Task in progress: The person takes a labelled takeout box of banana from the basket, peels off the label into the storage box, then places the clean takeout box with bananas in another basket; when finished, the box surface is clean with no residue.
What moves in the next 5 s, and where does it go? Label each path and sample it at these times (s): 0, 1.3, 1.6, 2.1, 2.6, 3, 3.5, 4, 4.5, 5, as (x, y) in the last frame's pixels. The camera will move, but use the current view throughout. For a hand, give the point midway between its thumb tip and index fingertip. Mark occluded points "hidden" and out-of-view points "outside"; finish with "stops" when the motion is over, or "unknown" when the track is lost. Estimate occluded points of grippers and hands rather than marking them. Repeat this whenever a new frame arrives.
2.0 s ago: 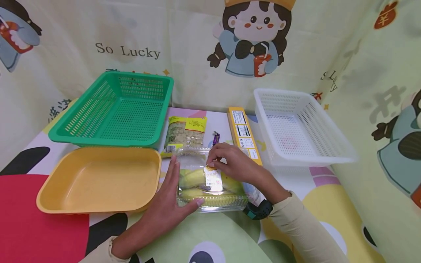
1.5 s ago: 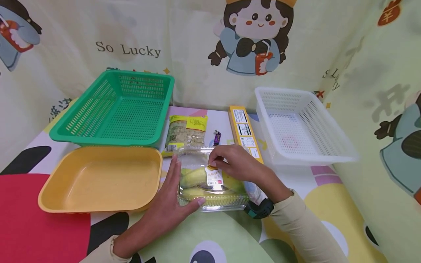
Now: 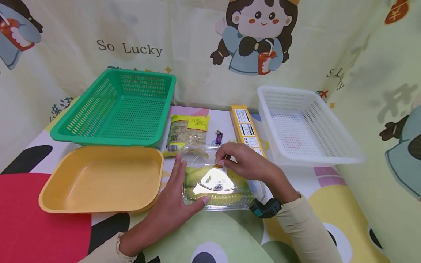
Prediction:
right hand: (218, 165) (222, 168) (222, 168) (223, 169) (224, 171) (225, 171) (225, 172) (226, 174) (228, 176) (229, 178)

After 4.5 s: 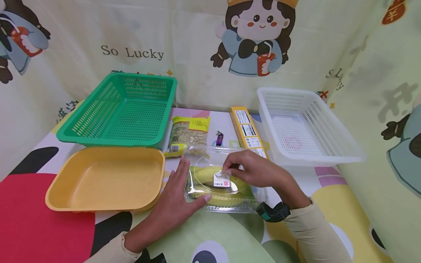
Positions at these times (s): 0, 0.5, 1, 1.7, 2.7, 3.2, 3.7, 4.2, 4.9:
right hand: (227, 175) (229, 177) (229, 178) (231, 181) (233, 184) (233, 185) (236, 186) (239, 187) (244, 188)

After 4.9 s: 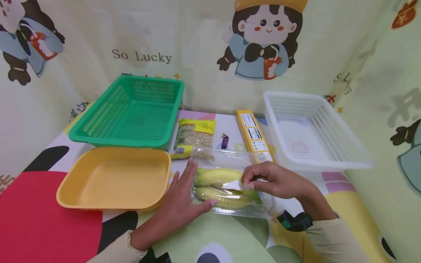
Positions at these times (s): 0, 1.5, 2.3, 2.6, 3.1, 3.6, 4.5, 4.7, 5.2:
white sticker label: (233, 185) (235, 185) (235, 186) (235, 186) (237, 187) (238, 188) (239, 188) stops
right hand: (249, 190) (251, 189) (253, 191) (253, 192) (254, 192) (256, 192) (258, 193) stops

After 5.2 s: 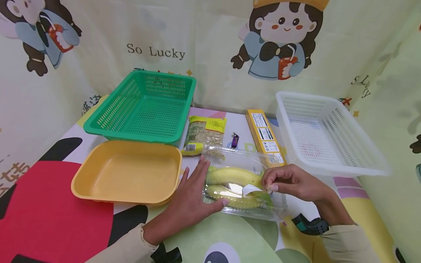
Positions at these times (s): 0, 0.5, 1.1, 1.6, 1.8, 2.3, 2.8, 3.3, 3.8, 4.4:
white sticker label: (253, 189) (255, 190) (259, 190) (273, 200) (278, 197) (275, 188) (265, 181) (257, 183) (243, 175) (230, 172)
right hand: (272, 192) (275, 191) (276, 191) (281, 190) (283, 191) (280, 184) (271, 179) (262, 182) (246, 173) (230, 168)

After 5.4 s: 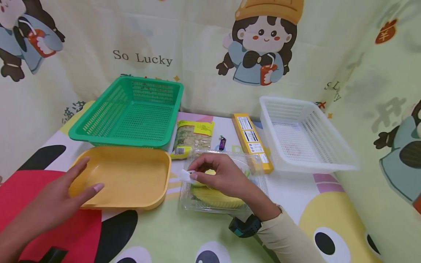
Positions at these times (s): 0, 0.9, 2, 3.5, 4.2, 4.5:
white sticker label: (187, 176) (148, 189) (128, 189) (122, 197) (126, 191) (122, 195)
left hand: (90, 172) (67, 179) (81, 183) stops
right hand: (190, 176) (148, 188) (130, 186) (123, 195) (129, 195) (123, 193)

